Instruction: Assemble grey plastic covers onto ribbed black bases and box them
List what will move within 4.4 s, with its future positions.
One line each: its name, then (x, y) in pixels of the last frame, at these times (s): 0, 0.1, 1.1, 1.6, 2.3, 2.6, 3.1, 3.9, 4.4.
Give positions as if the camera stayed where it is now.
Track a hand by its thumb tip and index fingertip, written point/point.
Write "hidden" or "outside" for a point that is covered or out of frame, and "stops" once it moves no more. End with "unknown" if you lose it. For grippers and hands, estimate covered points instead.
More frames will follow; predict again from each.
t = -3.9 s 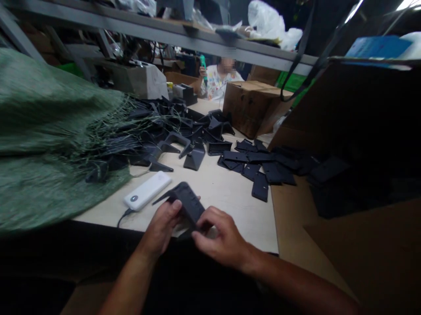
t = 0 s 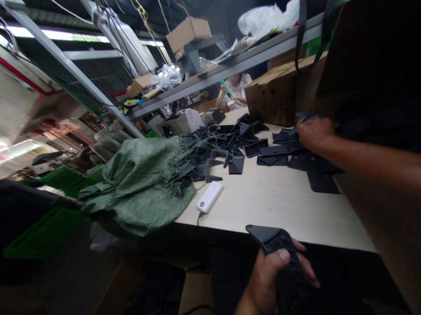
ribbed black U-shaped base: (284, 262) (262, 269) hidden hidden (228, 246) (225, 241) (223, 242) (214, 242) (218, 252)
grey plastic cover with keyhole: hidden hidden hidden (307, 152) (265, 195) (263, 192) (231, 226) (223, 236) (224, 241)
left hand: (281, 252)/(299, 249) (258, 250)/(275, 247) unknown

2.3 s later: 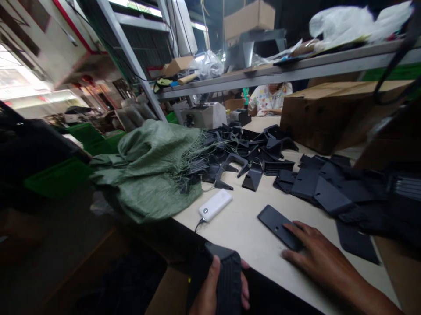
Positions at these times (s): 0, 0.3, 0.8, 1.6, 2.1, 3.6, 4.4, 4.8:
ribbed black U-shaped base: (227, 278) (227, 275) (221, 269) (213, 266) (215, 285) (226, 277) hidden hidden
grey plastic cover with keyhole: (279, 227) (278, 222) (237, 257) (224, 263) (226, 274) (244, 311) (235, 262) (226, 251)
left hand: (215, 254)/(246, 268) (205, 242)/(239, 247) (201, 236)/(227, 230) (202, 243)/(225, 238) (204, 248)/(226, 241) (238, 277)/(229, 293) (211, 253)/(214, 268) (205, 252)/(205, 270)
right hand: (287, 249)/(283, 225) (280, 235)/(279, 218) (241, 290)/(236, 250) (227, 296)/(225, 260) (225, 283)/(230, 251) (240, 297)/(243, 294) (250, 231)/(254, 238) (244, 246)/(246, 253)

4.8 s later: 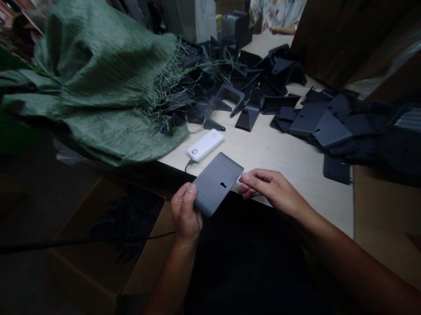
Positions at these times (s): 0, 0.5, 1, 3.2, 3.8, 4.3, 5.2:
ribbed black U-shaped base: hidden (214, 205) (216, 212) (166, 178) (183, 152) (167, 159) (100, 183)
grey plastic cover with keyhole: (216, 184) (215, 232) (218, 234) (192, 160) (178, 174) (166, 181) (106, 200)
left hand: (193, 185)/(195, 200) (200, 178)/(225, 185) (214, 194)/(220, 193) (155, 162)/(168, 162) (156, 133)/(184, 139) (150, 144)/(165, 146) (72, 213)/(86, 200)
right hand: (238, 176)/(237, 184) (223, 230)/(224, 230) (222, 223)/(216, 228) (217, 138)/(220, 135) (182, 148)/(174, 154) (166, 164)/(167, 165) (194, 171)/(195, 165)

